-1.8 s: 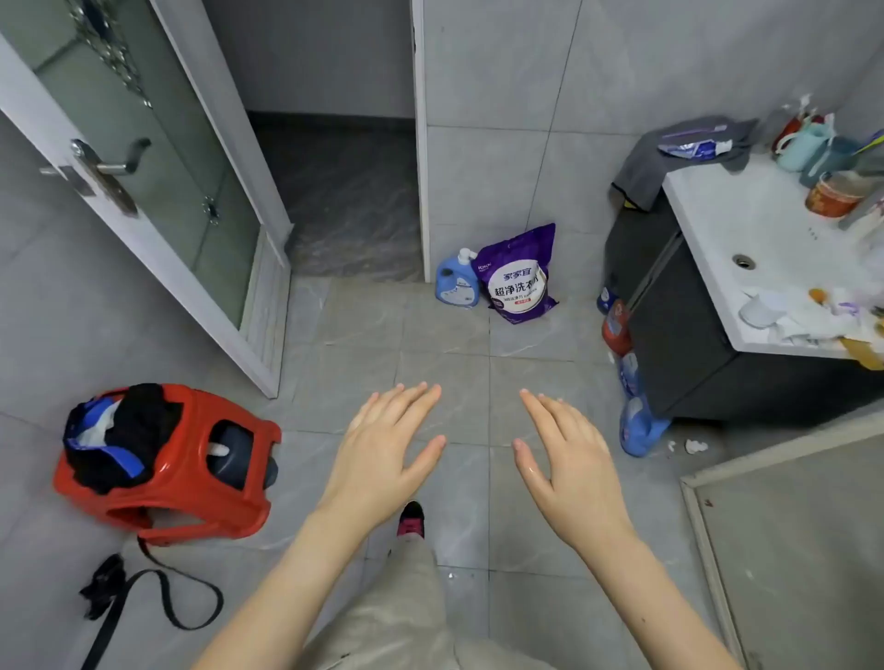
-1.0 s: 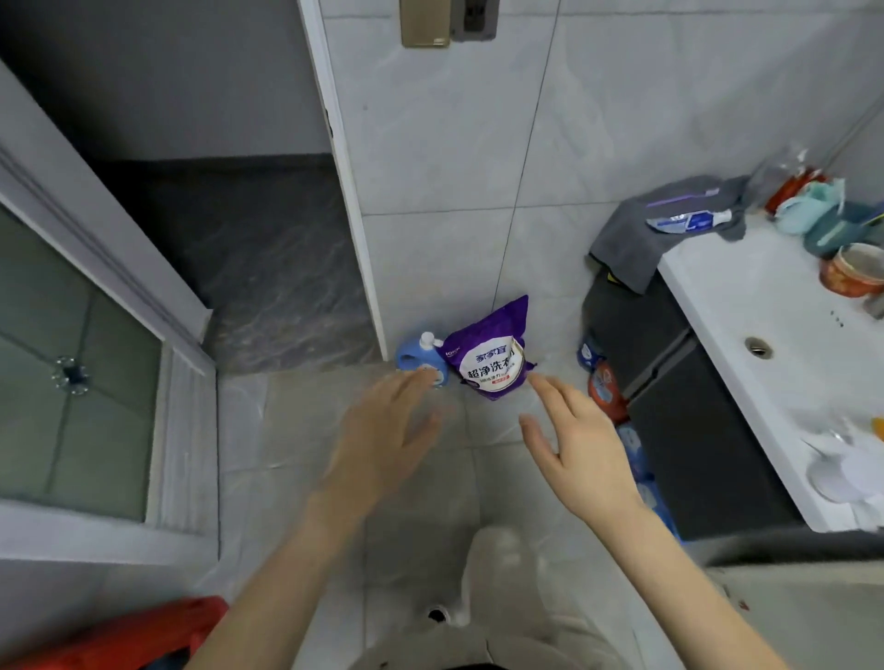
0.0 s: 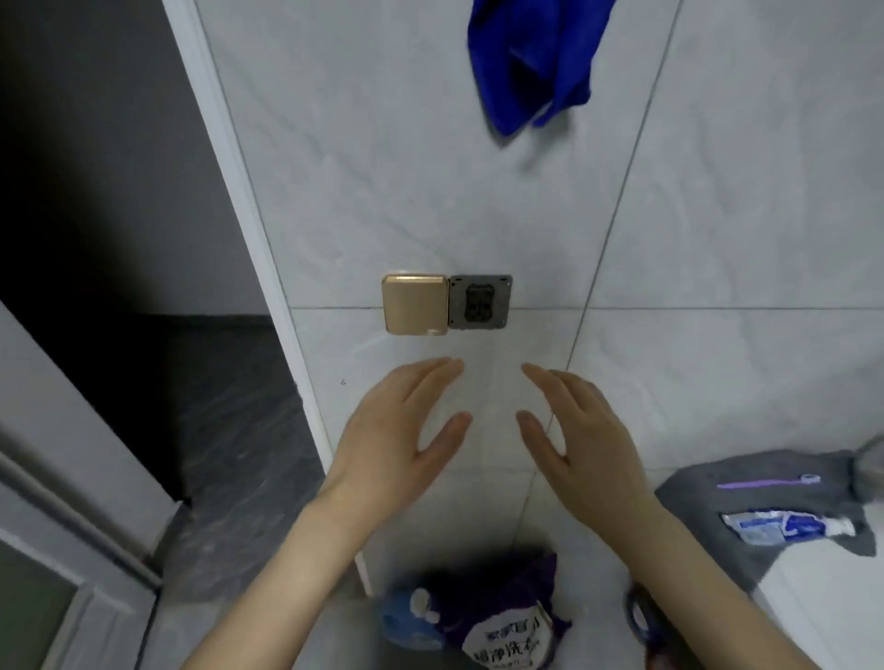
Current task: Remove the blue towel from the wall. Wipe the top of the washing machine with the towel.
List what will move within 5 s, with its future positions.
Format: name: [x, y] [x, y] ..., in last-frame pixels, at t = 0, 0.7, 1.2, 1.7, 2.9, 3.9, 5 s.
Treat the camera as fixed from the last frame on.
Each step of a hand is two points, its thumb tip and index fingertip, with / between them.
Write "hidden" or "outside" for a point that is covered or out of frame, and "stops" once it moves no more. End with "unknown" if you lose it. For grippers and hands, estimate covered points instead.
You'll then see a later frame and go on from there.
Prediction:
blue towel: [532, 55] [532, 55] outside outside [555, 367] [543, 602] hidden
left hand: [465, 410]/[458, 363] outside outside outside [429, 223]/[429, 174] [439, 525]/[447, 497] unknown
right hand: [524, 410]/[525, 367] outside outside outside [524, 268]/[551, 199] [517, 534]/[548, 488] unknown

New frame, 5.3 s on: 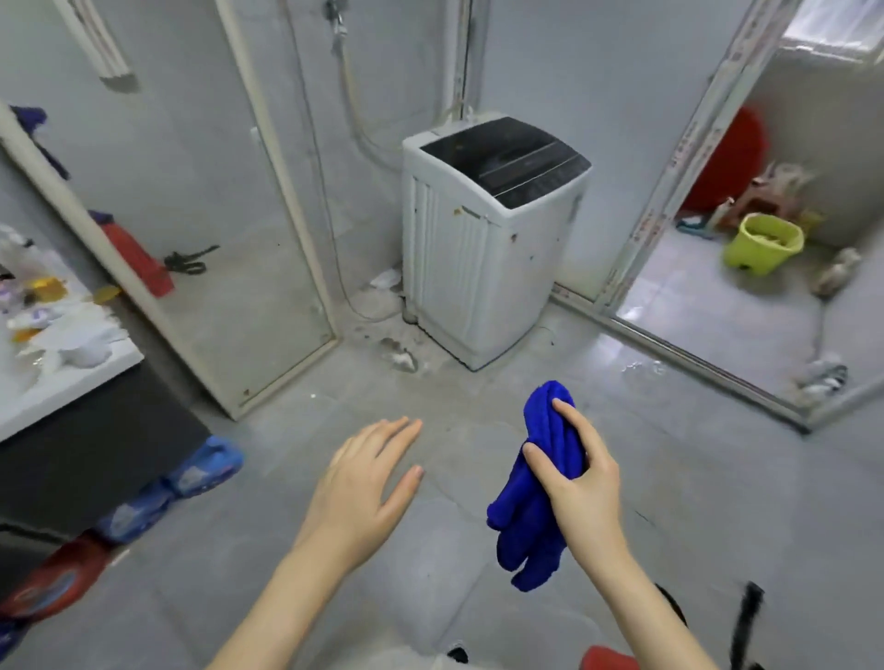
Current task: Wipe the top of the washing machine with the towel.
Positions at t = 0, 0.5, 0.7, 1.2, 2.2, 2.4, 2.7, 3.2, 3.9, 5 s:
blue towel: [533, 495] [659, 388] [671, 311] [663, 215] [572, 107] [561, 94] [541, 146] [524, 140] [516, 138] [533, 142]
left hand: [418, 464]/[418, 427] [594, 327]/[589, 312] [611, 270]/[605, 258] [609, 206]/[596, 200] [531, 123]/[516, 122] [521, 109]/[507, 110] [503, 135]/[491, 129] [492, 140]/[480, 138] stops
right hand: [527, 447]/[550, 403] [664, 353]/[694, 328] [670, 289]/[694, 264] [657, 201]/[668, 179] [565, 95]/[564, 77] [551, 83]/[550, 65] [527, 125]/[526, 120] [494, 114]/[487, 110] [488, 115]/[477, 111] [508, 120]/[500, 115]

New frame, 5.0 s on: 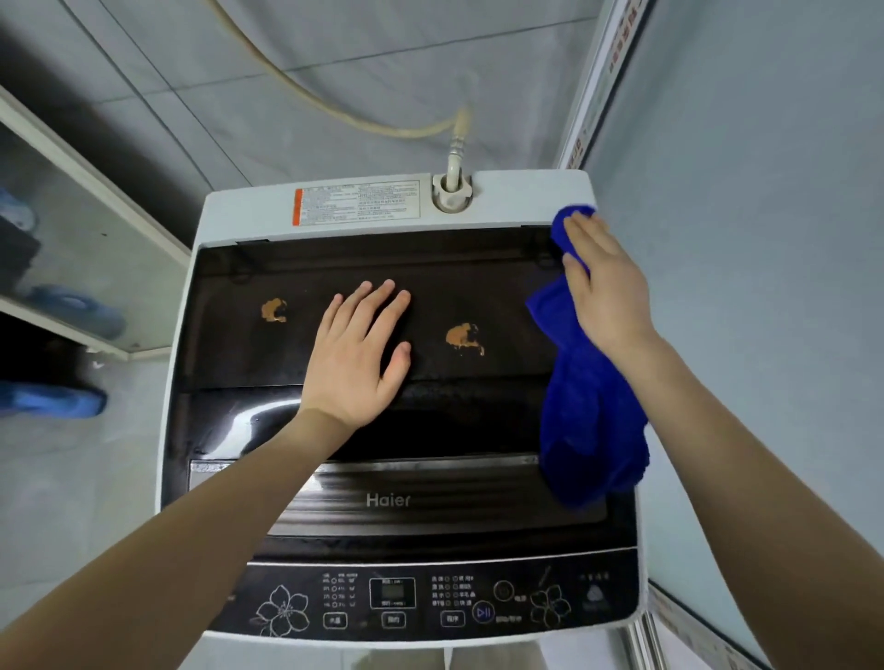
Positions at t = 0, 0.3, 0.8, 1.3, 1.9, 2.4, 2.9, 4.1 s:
blue towel: [587, 376] [581, 456] [592, 425] [591, 354] [575, 323] [563, 346] [535, 339] [528, 291]
left hand: [402, 339]/[400, 294] [402, 338]/[400, 293] [400, 337]/[399, 294] [401, 337]/[398, 293] [401, 337]/[399, 293] [401, 339]/[400, 296] [281, 398]/[269, 355] [342, 383]/[347, 336]
right hand: [572, 260]/[572, 222] [540, 339]/[530, 297] [533, 333]/[510, 299] [542, 290]/[535, 241] [539, 271]/[535, 228] [510, 295]/[500, 250] [479, 302]/[461, 259] [489, 275]/[466, 238]

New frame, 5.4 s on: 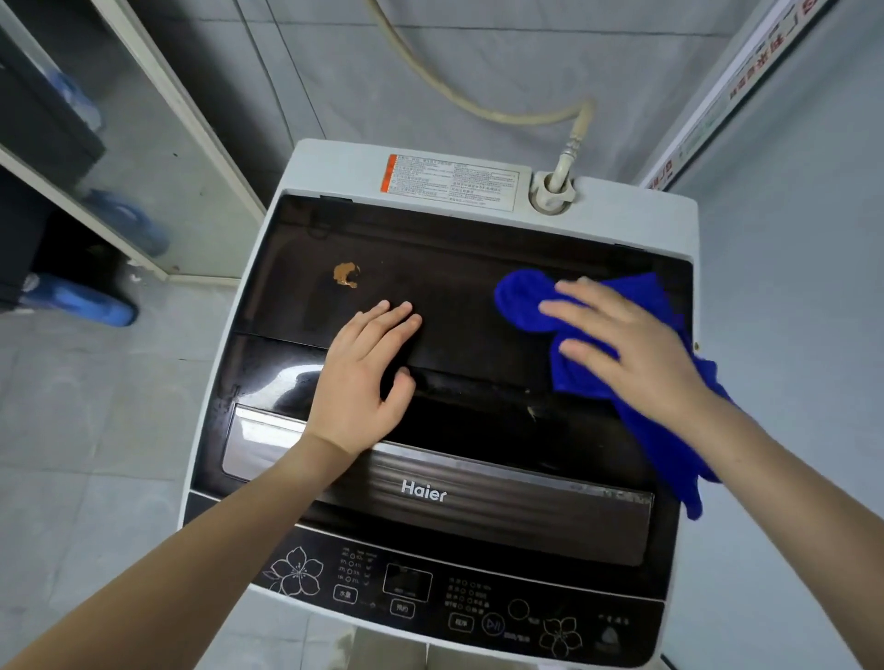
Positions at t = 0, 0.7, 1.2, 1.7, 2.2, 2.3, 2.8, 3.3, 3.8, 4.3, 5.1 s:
blue towel: [608, 380] [610, 409] [652, 352] [657, 363] [643, 377] [642, 392] [647, 409] [640, 388] [606, 362] [575, 332] [531, 303]
left hand: [400, 366]/[416, 318] [401, 367]/[414, 318] [400, 366]/[416, 319] [403, 368]/[415, 320] [402, 369]/[416, 322] [402, 371]/[416, 323] [404, 371]/[414, 324] [447, 450]/[422, 399] [444, 452]/[419, 404] [443, 450]/[415, 401] [288, 301]/[270, 261]
right hand: [563, 340]/[544, 302] [574, 419]/[560, 367] [634, 307]/[649, 260] [632, 296]/[648, 253] [619, 321]/[628, 274] [617, 347]/[626, 299] [625, 358]/[631, 311] [606, 409]/[575, 367] [562, 417]/[512, 403] [512, 402]/[462, 386] [445, 339]/[409, 303]

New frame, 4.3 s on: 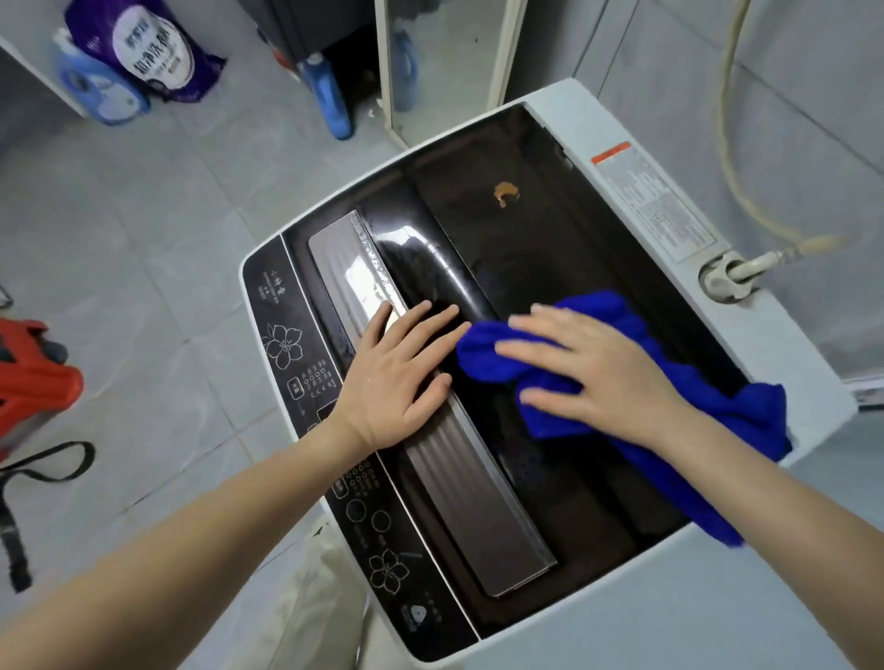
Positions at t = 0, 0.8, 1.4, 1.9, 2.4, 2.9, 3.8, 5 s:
blue towel: [628, 387] [617, 330] [602, 299] [571, 291] [569, 278] [566, 301] [565, 349] [539, 337]
left hand: [444, 370]/[460, 323] [451, 175]/[466, 141] [448, 175]/[466, 143] [422, 172]/[452, 139] [421, 171]/[452, 139] [422, 171]/[452, 141] [423, 172]/[452, 144] [390, 209]/[416, 173]
right hand: [525, 388]/[503, 341] [525, 297]/[528, 249] [535, 240]/[554, 197] [526, 202]/[547, 161] [544, 179]/[565, 145] [593, 216]/[582, 191] [466, 282]/[465, 259] [465, 253]/[465, 232]

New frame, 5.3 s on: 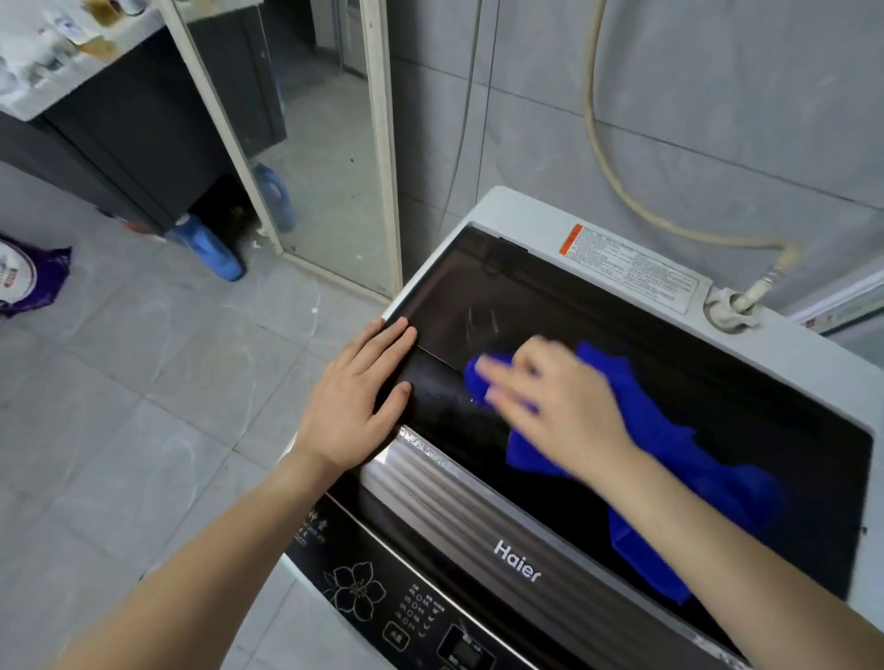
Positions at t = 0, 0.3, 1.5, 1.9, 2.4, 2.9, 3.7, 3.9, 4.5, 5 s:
blue towel: [628, 442] [626, 422] [595, 421] [586, 431] [565, 399] [564, 435] [550, 456] [534, 413] [658, 551] [671, 543]
left hand: [405, 377]/[410, 329] [404, 376]/[409, 328] [403, 375]/[407, 326] [402, 377]/[406, 328] [380, 378]/[381, 322] [347, 391]/[359, 348] [341, 456]/[327, 403] stops
right hand: [496, 389]/[481, 362] [583, 280]/[593, 259] [502, 313]/[494, 290] [457, 369]/[442, 348] [453, 319]/[440, 297] [430, 443]/[413, 411] [435, 394]/[420, 366] [443, 302]/[444, 275] [563, 512]/[546, 489] [561, 492]/[544, 473]

